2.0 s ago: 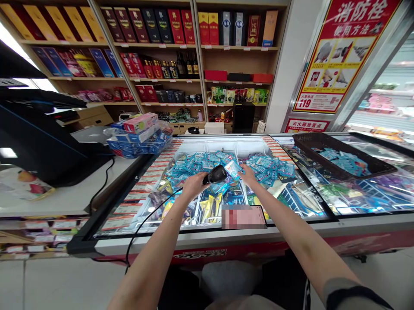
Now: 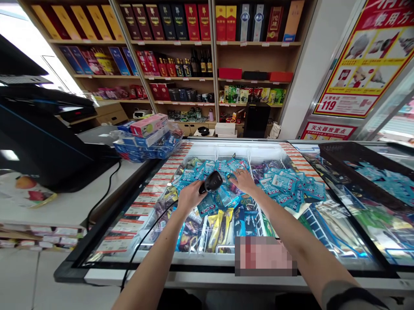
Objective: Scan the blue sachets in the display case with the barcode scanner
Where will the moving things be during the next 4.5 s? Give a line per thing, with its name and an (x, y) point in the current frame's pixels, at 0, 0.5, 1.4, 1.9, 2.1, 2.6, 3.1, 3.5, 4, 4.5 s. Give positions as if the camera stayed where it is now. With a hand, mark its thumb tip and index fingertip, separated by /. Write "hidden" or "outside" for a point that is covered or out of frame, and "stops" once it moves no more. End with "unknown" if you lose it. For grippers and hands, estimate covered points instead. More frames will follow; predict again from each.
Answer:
black barcode scanner: (212, 182) (214, 183) (220, 194) (224, 195) (225, 195) (218, 195) (217, 194) (217, 193) (206, 192) (201, 193)
blue sachet: (233, 177) (234, 179) (240, 186) (243, 187) (243, 187) (274, 179) (295, 187) hidden hidden hidden
blue sachet: hidden hidden hidden hidden hidden hidden hidden hidden (228, 204) (220, 206)
left hand: (205, 191)/(205, 183) (208, 191)/(207, 183) (211, 205)/(213, 196) (215, 206)/(215, 197) (216, 206)/(217, 197) (210, 206)/(210, 198) (210, 204)/(209, 197) (209, 204)/(209, 196) (199, 204)/(197, 195) (194, 206)/(192, 197)
right hand: (231, 179)/(233, 172) (235, 180)/(232, 173) (247, 185)/(248, 182) (250, 187)/(252, 184) (250, 188)/(252, 185) (280, 182)/(279, 176) (293, 185)/(294, 182) (278, 188)/(279, 181) (240, 206)/(233, 199) (222, 214)/(226, 210)

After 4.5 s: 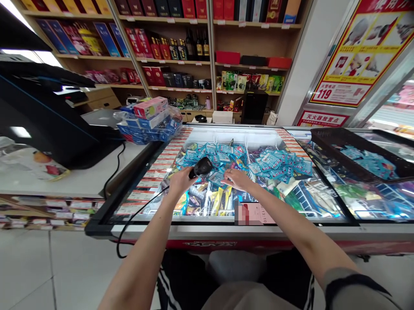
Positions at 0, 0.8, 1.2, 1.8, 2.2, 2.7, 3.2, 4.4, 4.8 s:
black barcode scanner: (202, 167) (225, 169) (235, 168) (236, 169) (237, 170) (238, 168) (239, 167) (242, 162) (239, 164)
blue sachet: (219, 177) (249, 163) (251, 162) (250, 161) (251, 160) (253, 160) stops
left hand: (197, 177)/(194, 170) (218, 177)/(218, 170) (228, 175)/(228, 169) (228, 176)/(229, 169) (230, 177)/(231, 170) (231, 175)/(231, 169) (233, 174)/(233, 168) (236, 169)/(236, 163) (231, 170)/(233, 164)
right hand: (222, 183)/(225, 181) (255, 167)/(254, 158) (257, 166)/(257, 160) (258, 164)/(256, 158) (259, 163)/(257, 157) (261, 162)/(259, 157) (261, 162)/(259, 157) (263, 160)/(263, 156) (262, 160)/(263, 156)

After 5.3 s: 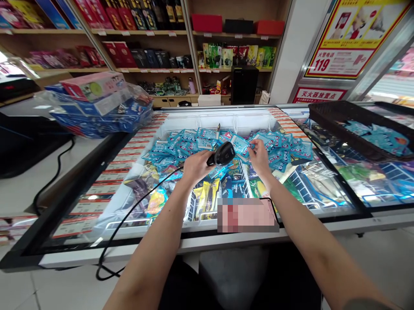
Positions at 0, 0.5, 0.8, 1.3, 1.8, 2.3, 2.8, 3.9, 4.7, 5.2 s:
black barcode scanner: (223, 154) (223, 154) (223, 155) (225, 154) (225, 154) (219, 154) (214, 154) (209, 153) (195, 142) (193, 142)
left hand: (214, 164)/(216, 155) (214, 163)/(215, 155) (214, 163)/(215, 156) (216, 165)/(216, 156) (215, 165)/(216, 156) (211, 163)/(211, 155) (207, 162)/(206, 156) (202, 162)/(201, 156) (191, 154)/(188, 148) (190, 153)/(186, 149)
right hand: (250, 148)/(251, 143) (250, 148)/(251, 143) (250, 147)/(252, 141) (253, 145)/(256, 140) (253, 145)/(256, 140) (255, 145)/(253, 141) (235, 161)/(235, 152) (245, 152)/(247, 146) (222, 150)/(220, 141) (213, 151)/(213, 143)

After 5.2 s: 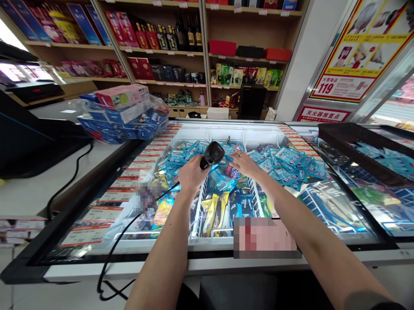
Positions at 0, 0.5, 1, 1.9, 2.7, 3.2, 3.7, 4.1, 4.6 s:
black barcode scanner: (213, 154) (215, 156) (217, 157) (230, 167) (234, 167) (235, 168) (228, 164) (225, 162) (219, 160)
blue sachet: hidden hidden (238, 168) (259, 161) (259, 161) (259, 161) (264, 161) (264, 163) (265, 159)
left hand: (209, 165)/(205, 161) (210, 167)/(207, 162) (212, 168)/(209, 162) (223, 176)/(220, 172) (228, 178)/(224, 172) (227, 178)/(225, 172) (221, 174)/(219, 168) (218, 172)/(217, 165) (213, 171)/(210, 163)
right hand: (230, 163)/(229, 156) (237, 172)/(237, 173) (238, 172)/(237, 155) (265, 164)/(267, 158) (266, 163)/(267, 158) (265, 163)/(267, 158) (272, 163)/(272, 155) (263, 167)/(264, 160) (265, 167)/(262, 166)

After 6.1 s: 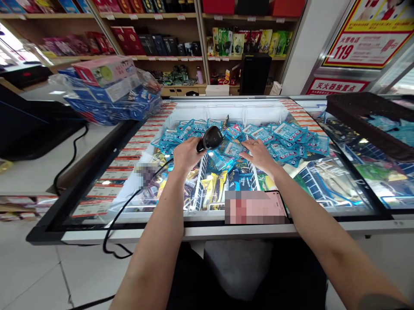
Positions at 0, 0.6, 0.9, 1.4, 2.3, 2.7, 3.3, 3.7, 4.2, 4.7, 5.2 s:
black barcode scanner: (212, 139) (221, 145) (223, 147) (225, 146) (227, 147) (227, 147) (228, 147) (226, 147) (225, 147) (212, 142) (195, 145)
blue sachet: (235, 149) (251, 137) (250, 138) (249, 138) (253, 137) (255, 137) (255, 137) (263, 136) (262, 134) hidden hidden
left hand: (206, 149)/(203, 142) (213, 155)/(212, 147) (213, 156)/(215, 148) (215, 156)/(216, 147) (216, 156)/(218, 148) (217, 157)/(218, 148) (217, 157)/(219, 149) (216, 156)/(217, 148) (214, 156)/(216, 148) (203, 153)/(204, 144) (187, 156)/(186, 148)
right hand: (240, 154)/(240, 143) (256, 140)/(256, 132) (255, 142)/(254, 133) (255, 142)/(253, 134) (258, 140)/(258, 131) (260, 139)/(262, 131) (261, 138)/(262, 130) (269, 135)/(273, 130) (261, 142)/(260, 137) (251, 145)/(248, 137) (226, 158)/(222, 145)

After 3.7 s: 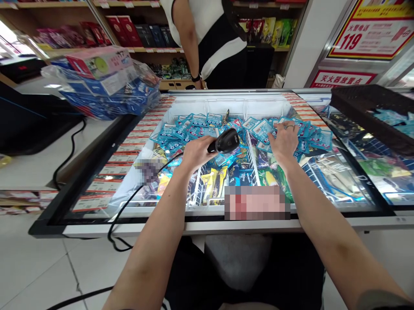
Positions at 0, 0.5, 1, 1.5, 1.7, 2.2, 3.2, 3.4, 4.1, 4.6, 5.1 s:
black barcode scanner: (226, 141) (224, 141) (211, 136) (194, 139) (192, 140) (192, 138) (200, 143) (205, 146) (215, 150) stops
blue sachet: hidden hidden hidden hidden hidden (222, 143) (233, 146) (240, 136) stops
left hand: (216, 151)/(217, 143) (214, 151)/(215, 143) (202, 148)/(203, 138) (186, 150)/(184, 143) (184, 150)/(184, 142) (184, 150)/(183, 141) (191, 154)/(191, 145) (195, 156)/(197, 147) (203, 158)/(205, 150) stops
right hand: (270, 129)/(274, 125) (262, 137)/(261, 132) (252, 139)/(248, 132) (226, 153)/(221, 139) (220, 152)/(214, 137) (229, 153)/(225, 150) (234, 146)/(242, 138) (246, 138)/(253, 139) (244, 143)/(250, 142) (245, 143)/(250, 142) (246, 140)/(251, 137)

